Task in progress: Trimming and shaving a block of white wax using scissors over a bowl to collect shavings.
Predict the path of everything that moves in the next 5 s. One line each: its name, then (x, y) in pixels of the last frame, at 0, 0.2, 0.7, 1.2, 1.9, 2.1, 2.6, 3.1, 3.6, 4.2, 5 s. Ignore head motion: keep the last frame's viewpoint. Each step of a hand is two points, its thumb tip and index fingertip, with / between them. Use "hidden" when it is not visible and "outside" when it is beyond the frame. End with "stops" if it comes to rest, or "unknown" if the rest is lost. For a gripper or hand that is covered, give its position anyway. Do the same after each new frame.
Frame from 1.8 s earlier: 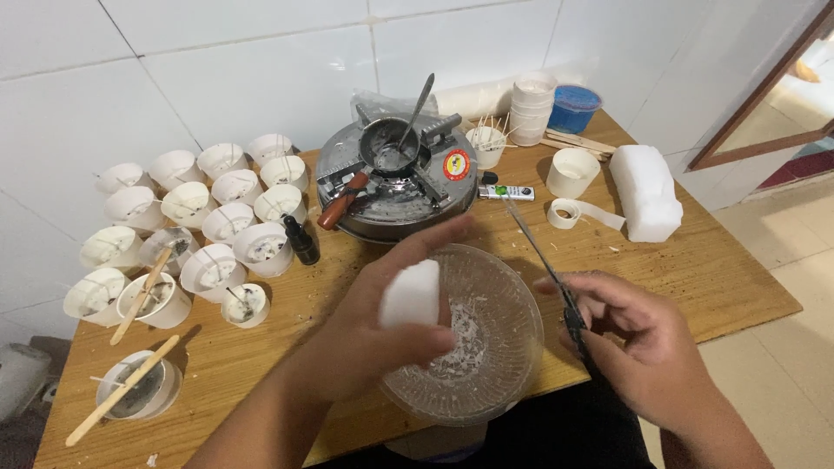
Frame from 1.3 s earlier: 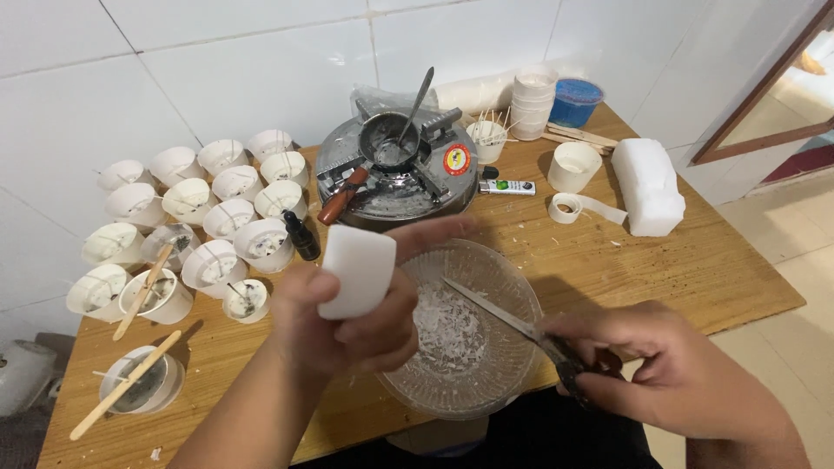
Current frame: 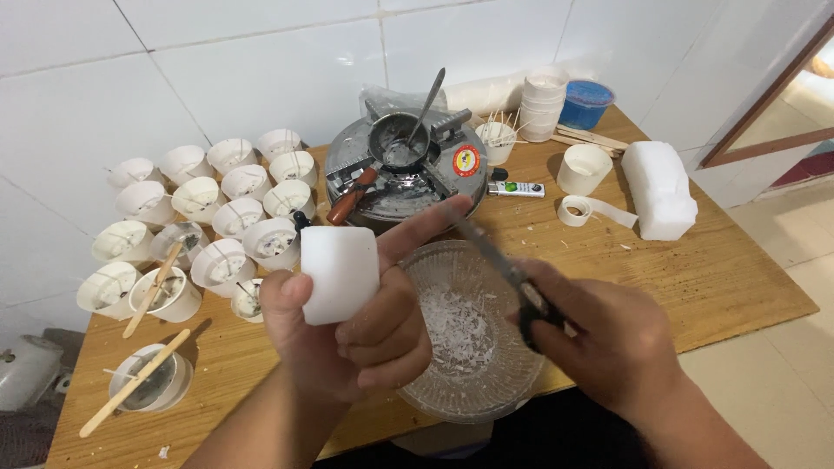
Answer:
small white wax block: (339, 274) (351, 286) (363, 292) (370, 307) (422, 351) (428, 353) (419, 342) (490, 375) (478, 358) (475, 355) (421, 287)
black-handled scissors: (516, 281) (507, 275) (494, 289) (471, 318) (519, 278) (499, 321) (546, 255) (532, 292) (529, 299) (565, 312) (608, 292)
left hand: (309, 287)/(462, 207) (327, 299)/(469, 210) (339, 310)/(473, 215) (345, 345)/(474, 214) (439, 417)/(474, 219) (441, 419)/(479, 224) (444, 407)/(488, 227) (489, 408)/(536, 277) (479, 394)/(518, 272) (475, 380)/(526, 274) (449, 328)/(487, 250)
right hand: (520, 319)/(517, 263) (525, 318)/(513, 260) (519, 334)/(503, 276) (491, 358)/(474, 306) (535, 324)/(530, 272) (528, 362)/(505, 316) (566, 303)/(562, 254) (549, 309)/(548, 275) (554, 332)/(556, 286) (597, 350)/(591, 295) (636, 340)/(626, 291)

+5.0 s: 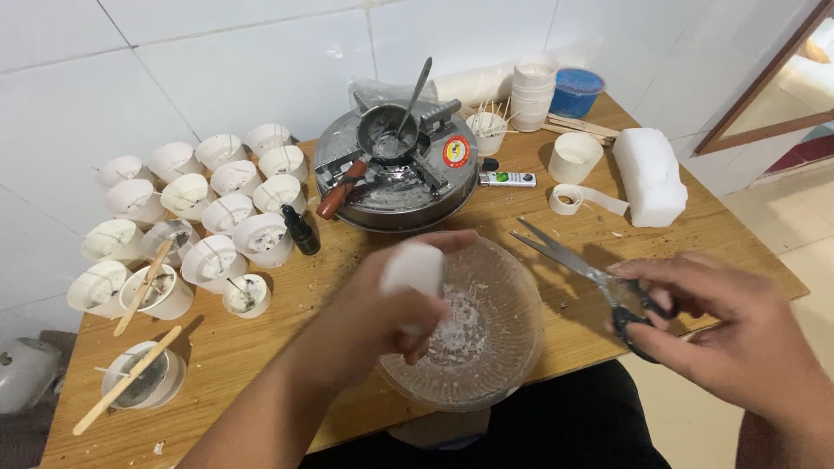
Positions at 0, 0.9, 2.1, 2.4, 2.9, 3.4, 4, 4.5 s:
small white wax block: (412, 276) (332, 264) (466, 332) (452, 318) (391, 270) (353, 208) (353, 226) (396, 217)
black-handled scissors: (599, 278) (506, 250) (524, 275) (563, 293) (557, 261) (472, 189) (459, 212) (459, 183)
left hand: (440, 315)/(477, 238) (298, 276)/(454, 201) (470, 364)/(493, 250) (461, 350)/(455, 263) (396, 291)/(481, 233) (340, 201)/(383, 202) (301, 199)/(387, 207) (417, 238)/(403, 193)
right hand: (627, 324)/(617, 275) (520, 290)/(527, 239) (556, 302)/(550, 264) (601, 335)/(582, 286) (562, 298)/(562, 257) (509, 228)/(483, 195) (494, 242)/(470, 225) (487, 221)/(466, 185)

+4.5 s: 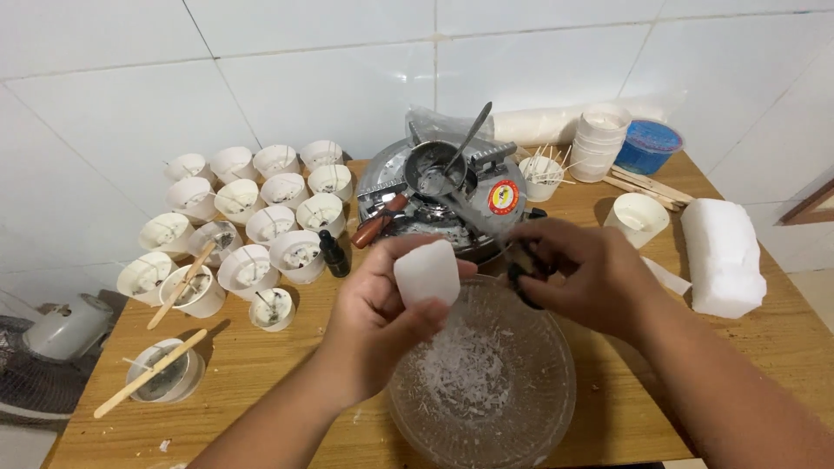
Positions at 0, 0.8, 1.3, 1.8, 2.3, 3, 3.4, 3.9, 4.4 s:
small white wax block: (426, 275) (424, 296) (425, 275) (413, 267) (420, 270) (403, 274) (411, 265) (412, 267) (423, 260)
black-handled scissors: (500, 238) (542, 251) (511, 277) (496, 282) (499, 280) (508, 262) (517, 257) (500, 269) (498, 277)
left hand: (444, 303)/(438, 249) (459, 320)/(436, 256) (438, 301)/(427, 250) (414, 288)/(410, 229) (416, 296)/(406, 213) (327, 245)/(436, 259) (412, 290)/(448, 241) (373, 265)/(442, 304) (382, 269)/(434, 240)
right hand: (525, 284)/(508, 241) (523, 290)/(525, 240) (511, 316)/(507, 255) (507, 315)/(492, 260) (510, 316)/(496, 248) (513, 302)/(504, 233) (521, 308)/(510, 243) (509, 319)/(489, 251) (521, 310)/(488, 253)

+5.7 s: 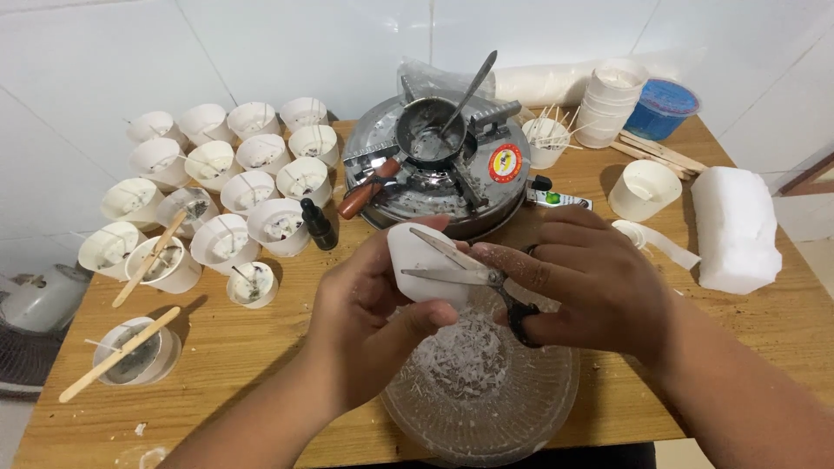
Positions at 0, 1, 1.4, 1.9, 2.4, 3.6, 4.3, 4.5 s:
left hand: (451, 311)/(444, 227) (450, 318)/(442, 229) (446, 310)/(439, 226) (444, 318)/(441, 233) (443, 319)/(435, 248) stops
right hand: (508, 289)/(479, 252) (498, 298)/(478, 256) (512, 290)/(481, 247) (520, 287)/(482, 260) (506, 290)/(483, 255) (504, 304)/(484, 262) (516, 291)/(487, 259) (503, 306)/(481, 260)

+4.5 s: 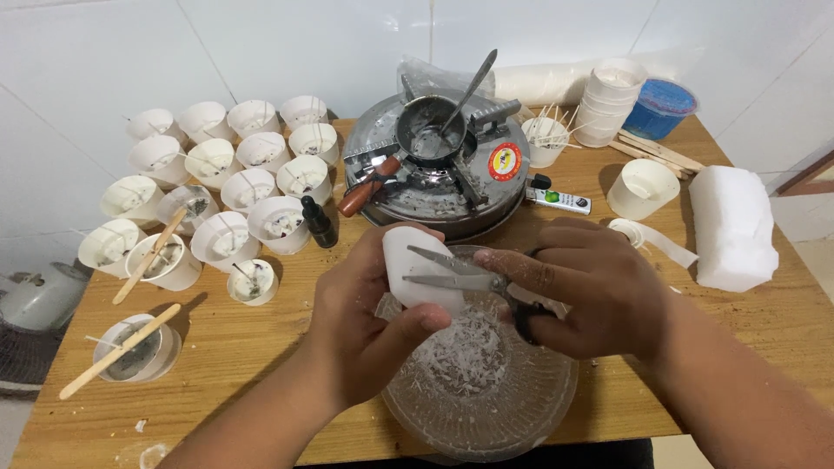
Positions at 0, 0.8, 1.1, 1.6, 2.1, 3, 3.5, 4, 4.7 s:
right hand: (501, 303)/(479, 257) (507, 288)/(484, 255) (501, 298)/(479, 260) (508, 291)/(482, 257) (498, 295)/(482, 255) (509, 293)/(479, 257) (498, 309)/(480, 257) (501, 300)/(478, 258) (498, 307)/(477, 260)

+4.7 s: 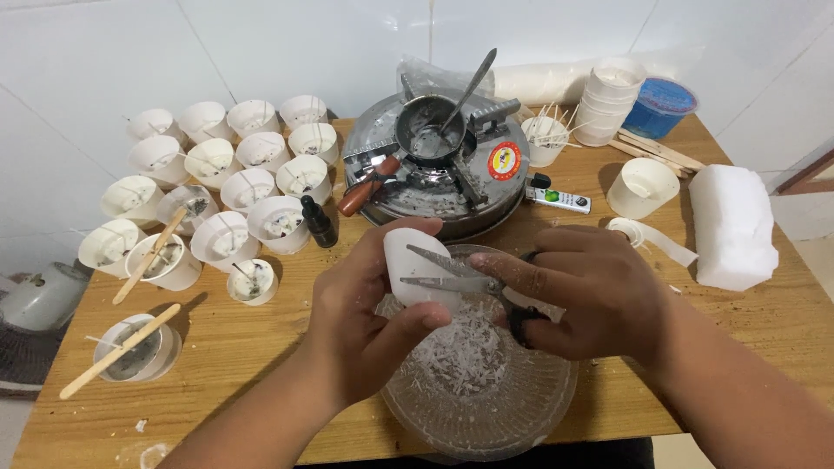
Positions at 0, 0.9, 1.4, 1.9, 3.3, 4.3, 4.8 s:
left hand: (443, 309)/(432, 233) (454, 311)/(425, 226) (459, 303)/(427, 227) (456, 304)/(424, 222) (427, 299)/(424, 216) (426, 308)/(426, 224) (428, 306)/(425, 224)
right hand: (498, 307)/(477, 259) (509, 304)/(479, 263) (497, 305)/(479, 260) (501, 299)/(479, 256) (499, 292)/(476, 251) (510, 278)/(480, 249) (498, 298)/(475, 254)

